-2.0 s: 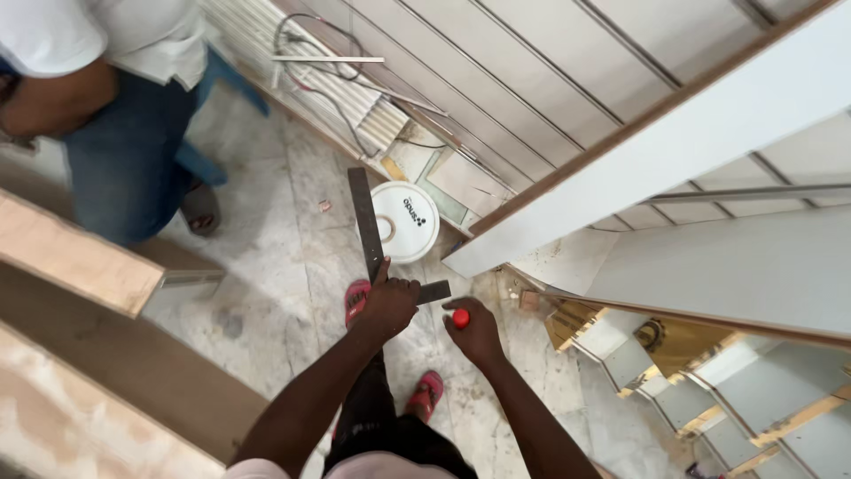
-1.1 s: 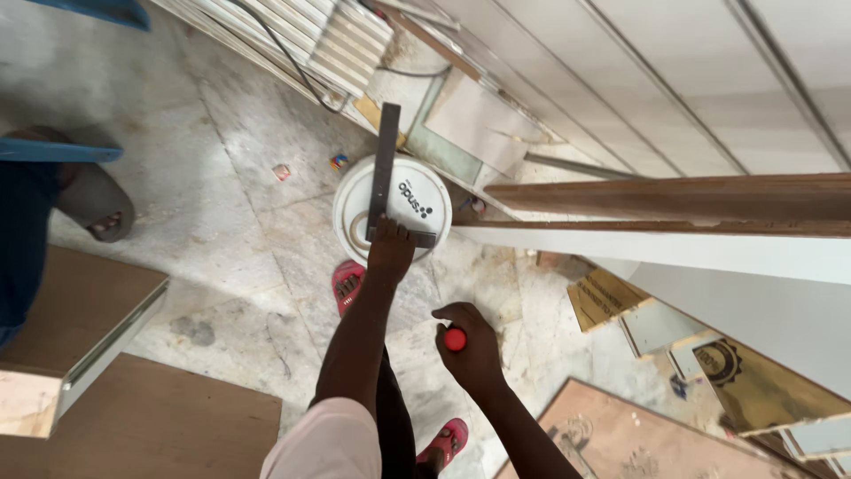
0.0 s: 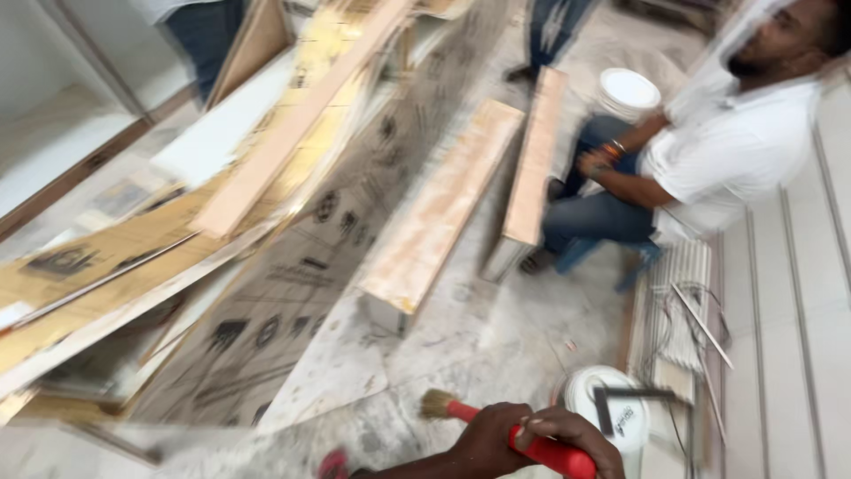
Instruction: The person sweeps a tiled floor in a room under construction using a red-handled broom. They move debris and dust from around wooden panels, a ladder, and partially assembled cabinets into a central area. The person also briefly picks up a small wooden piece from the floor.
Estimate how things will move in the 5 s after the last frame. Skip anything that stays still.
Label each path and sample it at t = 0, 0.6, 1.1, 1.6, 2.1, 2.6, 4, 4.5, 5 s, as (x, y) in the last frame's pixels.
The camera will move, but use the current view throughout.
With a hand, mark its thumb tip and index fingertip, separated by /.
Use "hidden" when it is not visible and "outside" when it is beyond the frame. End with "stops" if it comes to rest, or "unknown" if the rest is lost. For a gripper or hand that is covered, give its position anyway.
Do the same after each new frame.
red-handled grass broom: (499, 428) (348, 432) (302, 403) (274, 369) (260, 338) (279, 262) (245, 294) (259, 305) (248, 308)
left hand: (542, 457)/(528, 437) (412, 416)/(402, 389) (333, 393)/(309, 374) (333, 346)/(316, 326) (324, 346)/(311, 316) (264, 331)/(268, 332) (246, 311)/(250, 319) (273, 314)/(277, 319) (266, 315)/(270, 321)
right hand: (561, 450)/(537, 423) (421, 422)/(393, 399) (347, 398)/(316, 387) (290, 363)/(275, 367) (304, 324)/(293, 333) (293, 271)/(296, 281) (297, 301)/(301, 298) (289, 311)/(295, 310) (282, 309)/(288, 306)

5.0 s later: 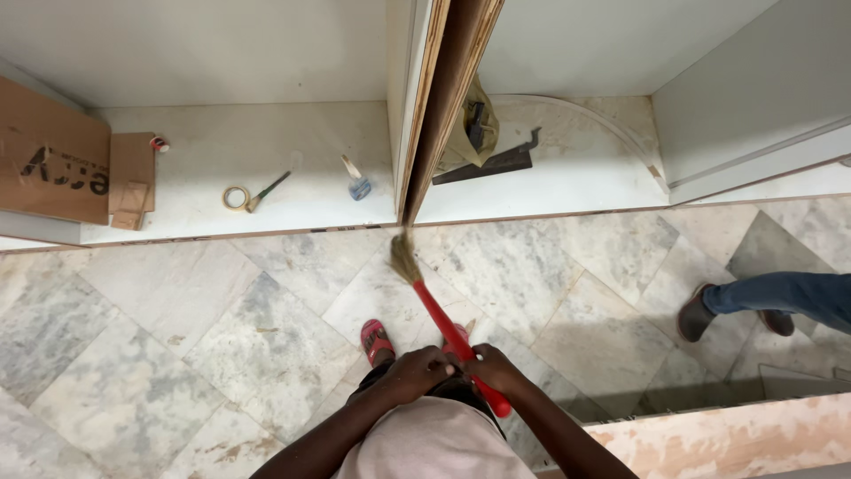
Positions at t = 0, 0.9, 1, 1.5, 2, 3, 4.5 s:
red-handled grass broom: (439, 317) (507, 343) (507, 331) (512, 325) (461, 340) (427, 402) (460, 305)
left hand: (451, 371)/(444, 366) (498, 364)/(510, 331) (473, 342)/(490, 303) outside (374, 326)/(363, 291) (437, 409)/(441, 377) outside
right hand: (463, 366)/(466, 353) (481, 351)/(488, 315) (482, 345)/(494, 318) (506, 304)/(511, 298) (470, 309)/(477, 305) (514, 366)/(491, 356) (539, 334)/(532, 323)

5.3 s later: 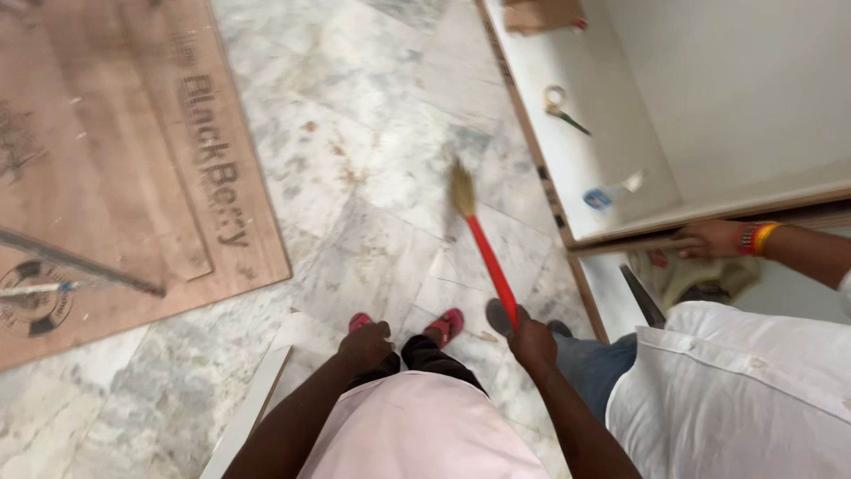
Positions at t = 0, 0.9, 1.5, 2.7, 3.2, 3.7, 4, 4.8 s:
red-handled grass broom: (484, 249) (355, 230) (365, 302) (143, 347) (263, 296) (96, 383) (115, 418) outside
left hand: (391, 347)/(385, 336) (442, 314)/(433, 306) (429, 320)/(419, 321) (265, 308)/(262, 305) (267, 311)/(272, 309) (196, 369)/(206, 365) (150, 371)/(177, 354) outside
right hand: (509, 332)/(514, 308) (441, 273)/(429, 245) (467, 286)/(458, 268) (286, 303)/(261, 287) (266, 210)/(258, 213) (143, 311)/(127, 309) (142, 350)/(130, 352) outside

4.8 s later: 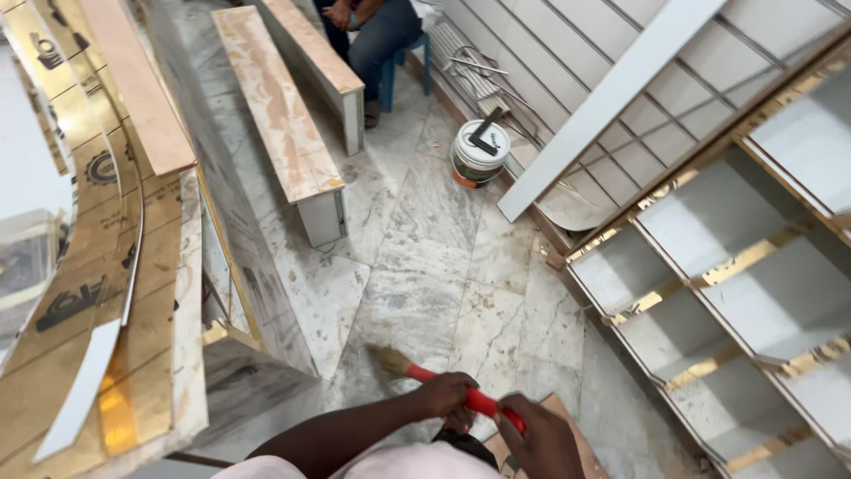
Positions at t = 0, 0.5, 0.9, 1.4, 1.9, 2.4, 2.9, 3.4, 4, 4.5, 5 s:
red-handled grass broom: (439, 383) (438, 324) (414, 278) (413, 229) (302, 271) (255, 346) (198, 442) outside outside outside (46, 473)
left hand: (469, 394)/(475, 389) (448, 338)/(441, 318) (438, 281)/(433, 273) (428, 244)/(420, 241) (331, 254)/(318, 262) (251, 319)/(240, 330) (239, 403)/(220, 399) outside outside outside (90, 406)/(119, 403)
right hand: (501, 415)/(504, 405) (433, 338)/(432, 305) (446, 324)/(453, 286) (388, 289)/(389, 264) (326, 319)/(313, 310) (297, 344)/(281, 348) (187, 426)/(215, 437) outside outside outside (44, 441)/(72, 447)

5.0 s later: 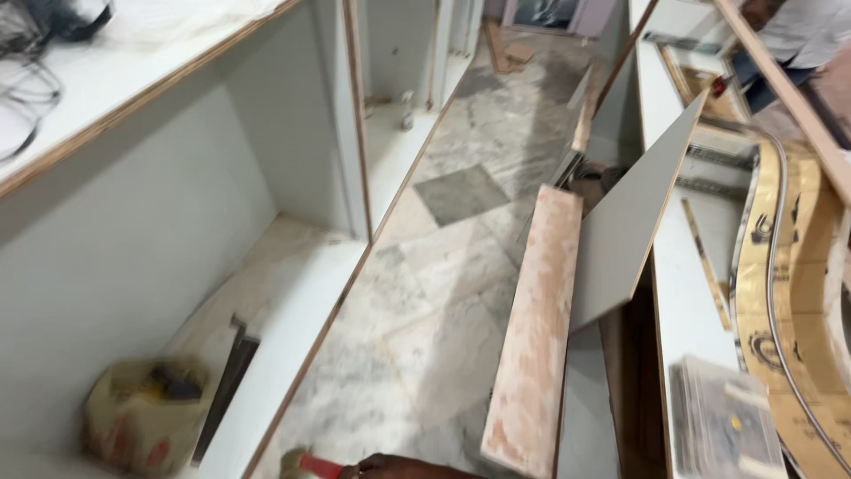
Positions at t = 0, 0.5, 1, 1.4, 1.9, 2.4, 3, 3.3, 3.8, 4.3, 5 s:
red-handled grass broom: (326, 467) (374, 336) (388, 293) (393, 265) (413, 234) (418, 223) (448, 210) (471, 185) (514, 135) (461, 169) (472, 178)
left hand: (370, 419)/(387, 432) (403, 338)/(414, 352) (422, 292)/(430, 303) (432, 269)/(439, 278) (433, 254)/(436, 263) (451, 231)/(456, 237) (481, 228)/(484, 234) (503, 209)/(503, 217) (534, 184)/(536, 191) (501, 190)/(504, 202) (494, 192)/(494, 208)
right hand: (353, 450)/(354, 461) (394, 352)/(400, 359) (417, 296)/(422, 305) (424, 273)/(431, 282) (428, 257)/(432, 263) (449, 222)/(451, 233) (480, 211)/(479, 222) (499, 203)/(503, 199) (528, 186)/(535, 179) (503, 195)/(504, 194) (494, 194)/(495, 201)

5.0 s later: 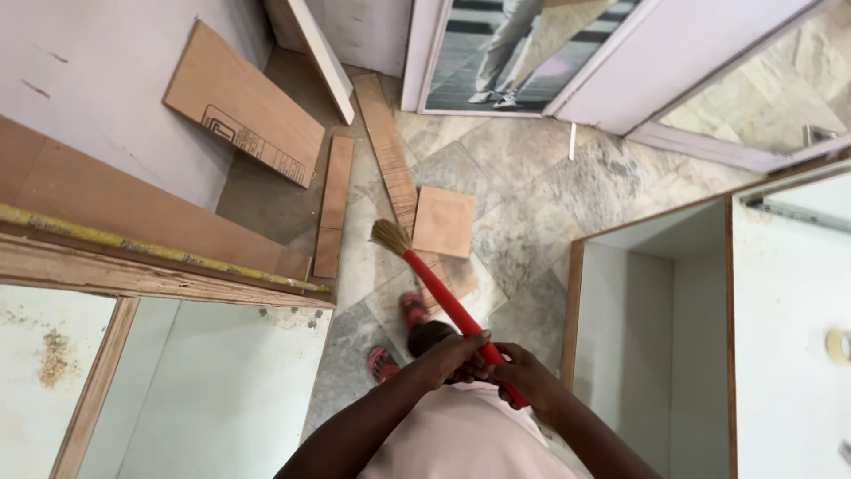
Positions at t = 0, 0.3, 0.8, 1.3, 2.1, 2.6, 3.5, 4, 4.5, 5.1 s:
red-handled grass broom: (440, 293) (457, 284) (454, 353) (426, 278) (462, 250) (406, 360) (452, 352) (406, 299) (606, 458) outside
left hand: (484, 331)/(486, 363) (496, 334)/(499, 355) (527, 379)/(539, 402) (497, 334)/(494, 338) (516, 322)/(514, 324) (499, 374)/(510, 385) (536, 379)/(548, 386) (475, 391)/(469, 397) outside outside
right hand: (492, 369)/(488, 352) (496, 377)/(498, 355) (568, 424)/(548, 398) (505, 362)/(502, 341) (517, 344)/(516, 333) (511, 396)/(503, 400) (549, 400)/(544, 384) (471, 439)/(484, 412) outside outside

